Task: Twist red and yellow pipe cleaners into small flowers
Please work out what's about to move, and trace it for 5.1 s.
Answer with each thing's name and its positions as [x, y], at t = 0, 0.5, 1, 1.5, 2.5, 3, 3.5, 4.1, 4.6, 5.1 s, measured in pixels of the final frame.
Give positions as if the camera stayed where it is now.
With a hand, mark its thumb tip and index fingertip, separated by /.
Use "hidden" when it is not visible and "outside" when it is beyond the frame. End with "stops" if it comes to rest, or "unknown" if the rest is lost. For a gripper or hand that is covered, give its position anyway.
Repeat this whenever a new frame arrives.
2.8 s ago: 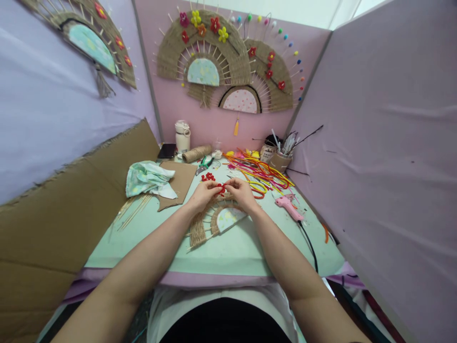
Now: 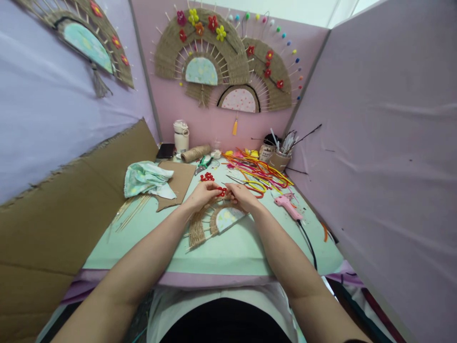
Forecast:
red pipe cleaner flower: [223, 191] [222, 191] [219, 188] [220, 183] [222, 188] [222, 188] [221, 188] [221, 185] [219, 182] [222, 185]
left hand: [224, 191]/[220, 191] [224, 191]/[223, 192] [220, 187]/[218, 187] [219, 182]/[220, 182] [221, 187]/[222, 187] [223, 186]/[222, 186] [220, 184]/[222, 184] [224, 188]/[224, 189] [219, 185]/[221, 183] [221, 186]/[223, 186]
right hand: [225, 185]/[227, 192] [223, 191]/[229, 194] [223, 188]/[222, 191] [227, 183]/[226, 185] [224, 186]/[223, 189] [223, 188]/[224, 190] [225, 187]/[224, 189] [224, 184]/[227, 182] [223, 181]/[224, 188] [225, 185]/[227, 190]

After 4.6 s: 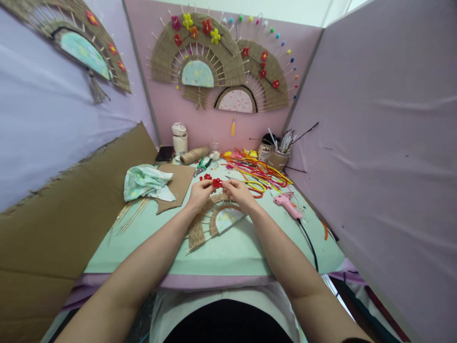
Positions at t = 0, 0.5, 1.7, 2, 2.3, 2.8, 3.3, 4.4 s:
red pipe cleaner flower: [217, 183] [220, 186] [224, 194] [222, 187] [217, 183] stops
left hand: [217, 186]/[220, 184] [220, 187]/[222, 187] [222, 194]/[226, 197] [220, 188]/[223, 190] [217, 186]/[219, 186] stops

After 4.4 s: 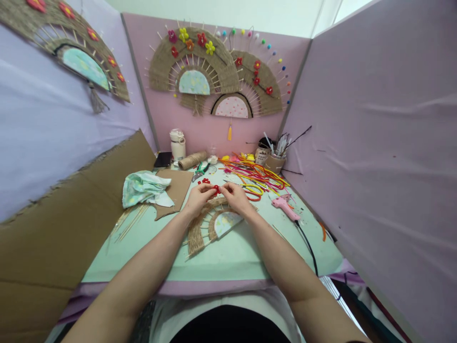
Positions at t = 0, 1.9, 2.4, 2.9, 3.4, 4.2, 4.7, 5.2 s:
red pipe cleaner flower: [216, 190] [213, 187] [204, 183] [205, 184] [208, 189] [211, 197] stops
left hand: [218, 189]/[216, 188] [214, 187]/[213, 185] [203, 182]/[202, 181] [206, 184]/[205, 183] [209, 191]/[210, 188] [209, 197]/[212, 193] [211, 196]/[213, 193] [209, 183]/[210, 182]

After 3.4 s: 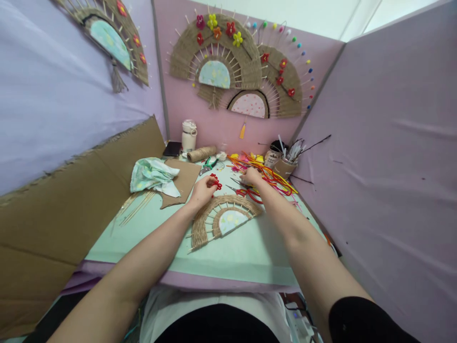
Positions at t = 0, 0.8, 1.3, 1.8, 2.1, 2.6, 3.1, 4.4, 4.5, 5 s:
red pipe cleaner flower: [217, 185] [218, 193] stops
left hand: [217, 187]/[218, 183] [216, 192]/[219, 189] [218, 191]/[220, 189] [219, 179]/[219, 178] [219, 179]/[219, 179] [220, 180]/[219, 181] [225, 187]/[224, 189] [227, 188]/[227, 193] [227, 188]/[227, 193] [228, 187]/[228, 187]
right hand: [241, 177]/[244, 179] [246, 169]/[244, 170] [243, 168]/[242, 170] [223, 176]/[224, 177] [217, 181]/[218, 184] [230, 173]/[229, 175] [232, 175]/[230, 174] [226, 184]/[225, 184] stops

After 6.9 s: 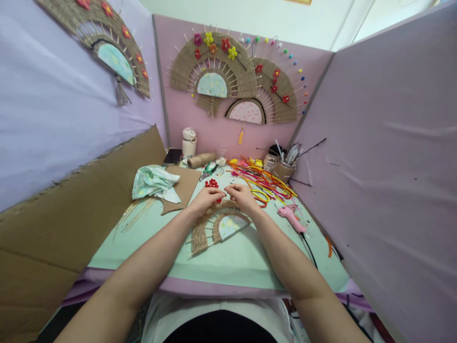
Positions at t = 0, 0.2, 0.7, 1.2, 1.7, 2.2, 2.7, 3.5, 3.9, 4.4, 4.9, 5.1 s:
red pipe cleaner flower: [219, 201] [219, 201] [219, 201] [219, 201] [219, 201] [219, 201] [219, 201] [219, 201] [219, 201] [220, 195] [221, 186] [222, 189]
left hand: [227, 194]/[225, 196] [226, 192]/[225, 195] [223, 188]/[222, 190] [218, 185]/[218, 185] [220, 189]/[222, 187] [223, 191]/[223, 191] [224, 192]/[222, 192] [220, 189]/[219, 189] [222, 188]/[220, 189] [222, 194]/[218, 195] [223, 187]/[219, 186] [225, 188]/[221, 188]

